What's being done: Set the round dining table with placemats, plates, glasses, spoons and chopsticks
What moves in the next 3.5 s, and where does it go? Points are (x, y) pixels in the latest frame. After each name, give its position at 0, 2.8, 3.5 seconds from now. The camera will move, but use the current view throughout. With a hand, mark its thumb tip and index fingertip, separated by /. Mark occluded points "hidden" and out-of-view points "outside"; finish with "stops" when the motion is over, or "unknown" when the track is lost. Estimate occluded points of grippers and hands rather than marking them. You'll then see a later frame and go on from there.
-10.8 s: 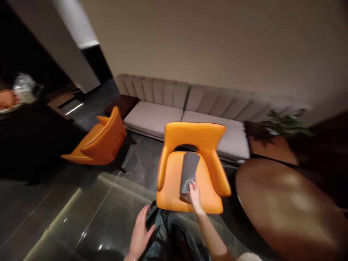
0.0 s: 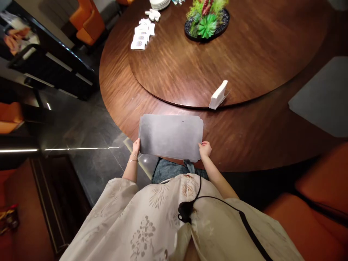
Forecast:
gray placemat: (171, 137) (199, 140) (199, 142)
left hand: (139, 138)/(142, 140) (164, 139)/(164, 139) (162, 140)/(161, 140)
right hand: (199, 143)/(201, 143) (234, 150)/(234, 150) (232, 147)/(233, 149)

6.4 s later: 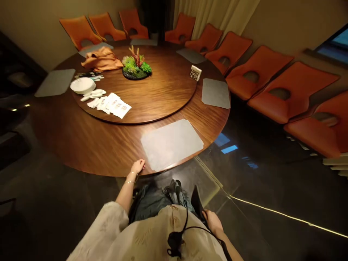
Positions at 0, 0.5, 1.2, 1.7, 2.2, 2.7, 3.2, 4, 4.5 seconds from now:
gray placemat: (198, 203) (119, 167) (117, 153) (121, 152) (117, 148) (119, 148) (125, 158) (123, 166) (126, 166)
left hand: (145, 161)/(145, 165) (70, 207)/(77, 207) (54, 151)/(56, 153) (58, 139)/(59, 140) (57, 138)/(56, 139) (57, 138)/(55, 140) (37, 118)/(40, 121) (53, 101)/(59, 98) (50, 102)/(57, 100)
right hand: (204, 211)/(201, 217) (83, 176)/(92, 179) (109, 157)/(115, 157) (98, 166)/(103, 167) (96, 168)/(102, 167) (93, 170)/(100, 169) (60, 137)/(67, 140) (58, 138)/(63, 140) (61, 140)/(67, 143)

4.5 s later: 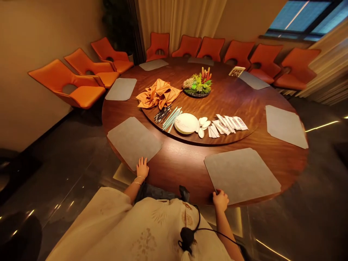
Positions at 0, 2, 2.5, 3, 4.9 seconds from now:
left hand: (146, 167)/(146, 159) (85, 156)/(90, 157) unknown
right hand: (215, 192)/(217, 190) (124, 155)/(123, 154) (114, 110)/(114, 110) (120, 105)/(119, 105) unknown

